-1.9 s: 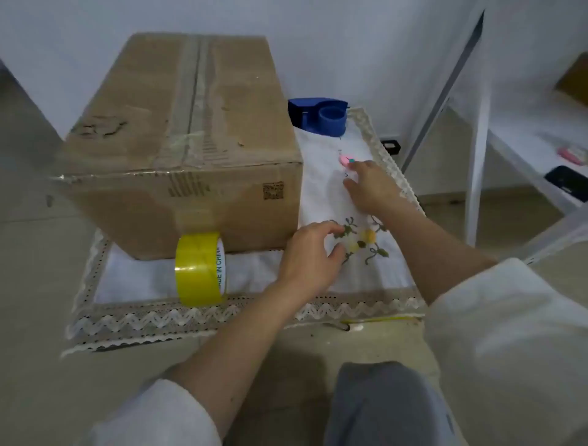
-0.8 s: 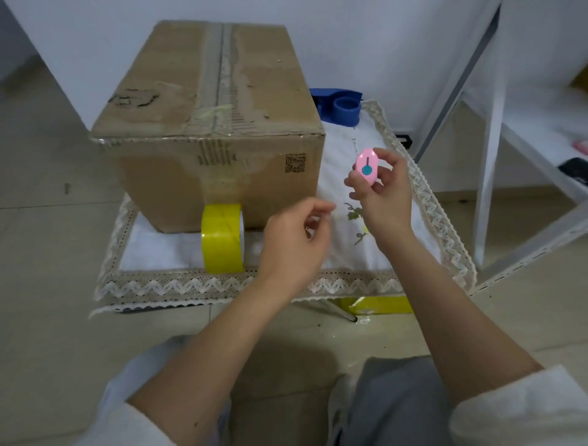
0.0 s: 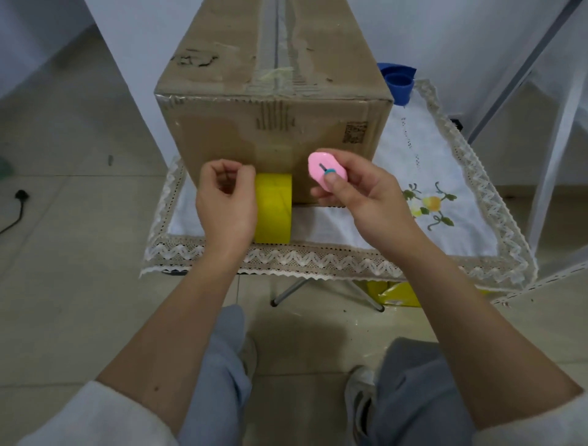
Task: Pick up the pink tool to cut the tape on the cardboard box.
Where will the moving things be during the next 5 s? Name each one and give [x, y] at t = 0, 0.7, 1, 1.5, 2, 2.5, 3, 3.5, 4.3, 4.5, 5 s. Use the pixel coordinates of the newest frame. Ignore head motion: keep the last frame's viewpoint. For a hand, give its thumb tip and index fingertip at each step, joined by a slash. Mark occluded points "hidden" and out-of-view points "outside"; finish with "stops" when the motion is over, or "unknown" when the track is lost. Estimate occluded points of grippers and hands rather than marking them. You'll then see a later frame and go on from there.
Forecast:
pink mini box cutter: [326, 170] [308, 173] [309, 172] [311, 169] [293, 165] [281, 164] [278, 163] [276, 164] [275, 164] [276, 164] [284, 163]
left hand: [247, 166]/[244, 167] [265, 166]/[264, 169] [267, 165]/[268, 170] [271, 172]/[267, 170] [259, 175]/[262, 171] [267, 178]/[264, 171] [264, 178]/[256, 171] [267, 178]/[260, 172] [265, 178]/[264, 172] [264, 178]/[262, 174] [268, 175]/[262, 174]
right hand: [327, 177]/[317, 155] [305, 179]/[297, 163] [302, 176]/[298, 164] [301, 171]/[301, 162] [280, 170]/[280, 159] [268, 168]/[275, 157] [268, 166]/[272, 154] [267, 164]/[271, 150] [265, 159]/[273, 151] [267, 159]/[275, 150] [275, 165]/[279, 154]

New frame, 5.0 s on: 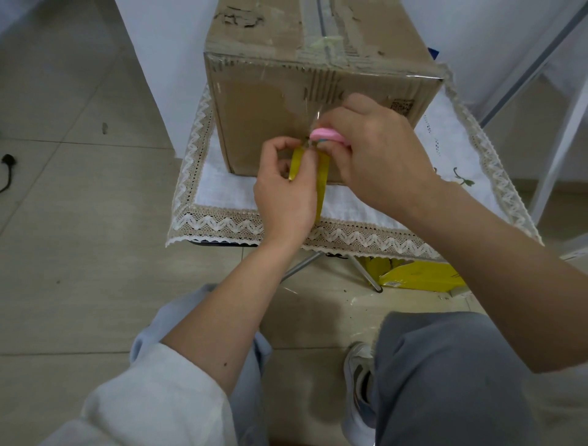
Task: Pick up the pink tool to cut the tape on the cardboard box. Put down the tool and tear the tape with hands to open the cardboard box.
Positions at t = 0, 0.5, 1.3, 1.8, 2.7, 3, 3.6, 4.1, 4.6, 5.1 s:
pink mini box cutter: [328, 136] [331, 134] [330, 143] [325, 140] [419, 170] [428, 171] [397, 190] hidden hidden hidden
yellow tape roll: [312, 182] [315, 183] [317, 184] [315, 187] [337, 196] [346, 195] [332, 191] [311, 197] [316, 211] [316, 211]
left hand: [310, 147]/[304, 146] [315, 146]/[315, 146] [312, 143]/[313, 148] [308, 147]/[310, 151] [346, 167]/[351, 160] [365, 180]/[364, 172] [352, 193]/[355, 179] [359, 207]/[364, 176] [345, 153]/[334, 160] [309, 45]/[313, 24]
right hand: [320, 138]/[322, 127] [323, 134]/[322, 125] [329, 144]/[330, 135] [325, 143]/[324, 131] [412, 172]/[407, 162] [423, 166]/[427, 160] [405, 169]/[408, 165] [384, 158]/[384, 162] [371, 144]/[372, 146] [342, 51]/[338, 41]

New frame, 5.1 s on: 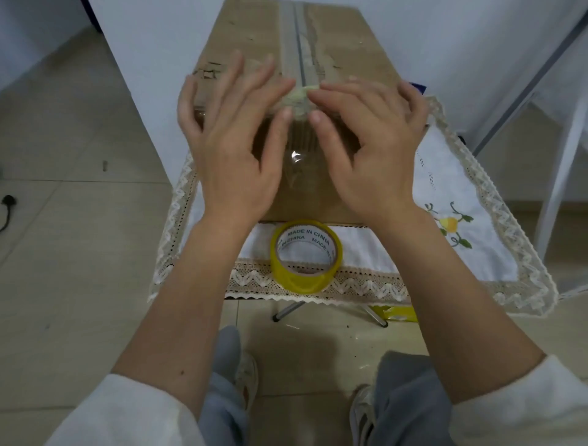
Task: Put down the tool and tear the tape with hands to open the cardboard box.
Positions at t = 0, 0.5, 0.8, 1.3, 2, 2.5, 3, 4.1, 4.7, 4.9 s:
left hand: [285, 102]/[289, 80] [295, 129]/[296, 96] [292, 140]/[286, 104] [265, 161]/[268, 180] [290, 175]/[293, 179] [291, 178]/[286, 179] [279, 182]/[266, 180] [294, 132]/[290, 104] [298, 163]/[282, 106] [305, 174]/[284, 107]
right hand: [320, 105]/[316, 94] [310, 127]/[314, 98] [309, 131]/[315, 98] [342, 153]/[349, 152] [311, 187]/[309, 195] [309, 185]/[308, 195] [308, 184]/[309, 195] [312, 135]/[333, 105] [294, 190]/[337, 104] [287, 185]/[336, 103]

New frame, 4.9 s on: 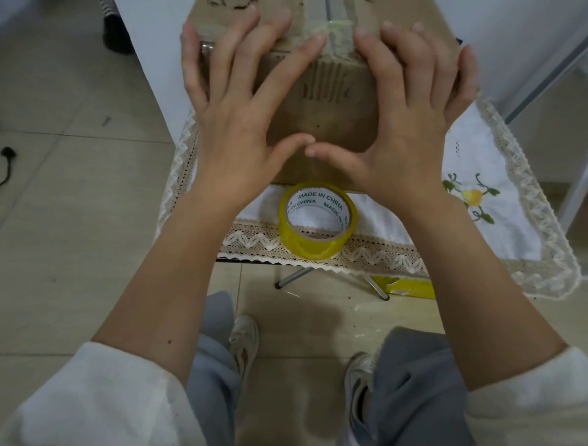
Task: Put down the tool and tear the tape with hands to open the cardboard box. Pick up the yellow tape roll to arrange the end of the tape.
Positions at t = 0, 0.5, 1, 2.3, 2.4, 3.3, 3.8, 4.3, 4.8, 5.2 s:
yellow tape roll: [317, 221] [317, 221] [317, 221] [317, 221] [317, 221] [329, 211] [355, 205] [372, 195] [368, 198] [361, 190]
left hand: [325, 126]/[305, 38] [315, 136]/[303, 40] [328, 119]/[310, 39] [323, 68]/[329, 16] [322, 71]/[322, 14] [369, 235]/[346, 191] [373, 222]/[386, 165] [393, 208]/[386, 148] [387, 206]/[380, 157] [374, 185]/[373, 160]
right hand: [303, 137]/[368, 38] [314, 142]/[368, 42] [310, 137]/[361, 44] [329, 78]/[348, 18] [329, 79]/[351, 21] [385, 204]/[369, 183] [388, 204]/[370, 182] [413, 177]/[389, 170] [395, 178]/[394, 178] [403, 172]/[405, 174]

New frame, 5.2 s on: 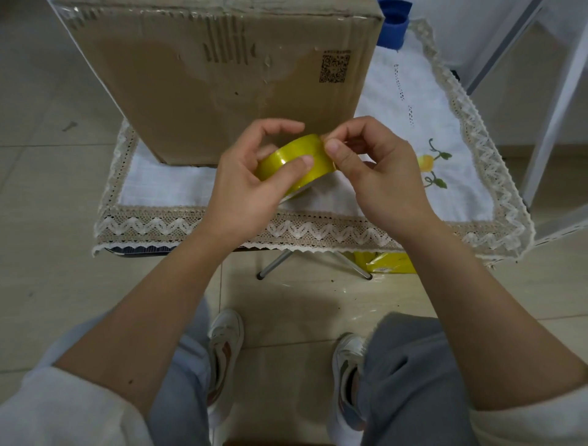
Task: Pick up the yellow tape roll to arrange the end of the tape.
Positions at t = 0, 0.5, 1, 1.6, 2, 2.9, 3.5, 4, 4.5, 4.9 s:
yellow tape roll: [295, 166] [294, 170] [296, 171] [298, 170] [300, 170] [302, 180] [312, 178] [297, 163] [299, 166] [302, 169]
left hand: [304, 158]/[300, 133] [304, 154]/[301, 113] [311, 160]/[308, 120] [312, 148]/[318, 129] [317, 150]/[323, 137] [314, 149]/[301, 140] [318, 122]/[307, 140] [313, 127]/[284, 173] [284, 130]/[295, 122] [302, 143]/[318, 126]
right hand: [332, 142]/[332, 144] [321, 129]/[315, 133] [323, 140]/[322, 139] [329, 136]/[328, 136] [333, 132]/[334, 130] [328, 145]/[324, 147] [351, 130]/[344, 134] [383, 116]/[374, 125] [339, 128]/[375, 126] [357, 123]/[393, 117]

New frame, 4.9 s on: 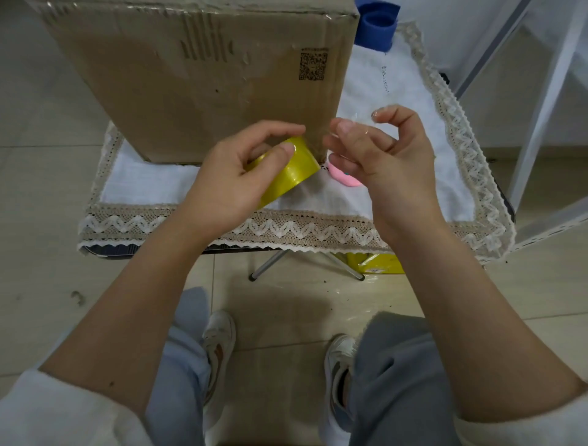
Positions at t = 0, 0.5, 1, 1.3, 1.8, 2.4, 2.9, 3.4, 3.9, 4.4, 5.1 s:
yellow tape roll: [286, 170] [286, 170] [280, 169] [287, 175] [284, 173] [285, 169] [279, 159] [278, 161] [278, 177] [280, 175] [284, 186]
left hand: [287, 145]/[303, 128] [289, 143]/[303, 141] [286, 146]/[289, 136] [292, 149]/[285, 130] [296, 90]/[297, 84] [315, 168]/[280, 82] [310, 157]/[293, 121] [310, 157]/[291, 122] [308, 154]/[292, 137] [315, 152]/[296, 136] [311, 178]/[297, 137]
right hand: [340, 125]/[376, 119] [355, 111]/[371, 115] [367, 94]/[359, 101] [346, 83]/[340, 83] [321, 71]/[316, 69] [338, 67]/[330, 77] [336, 85]/[355, 87] [347, 96]/[354, 103] [343, 106]/[351, 114] [352, 115]/[365, 126] [317, 174]/[345, 158]

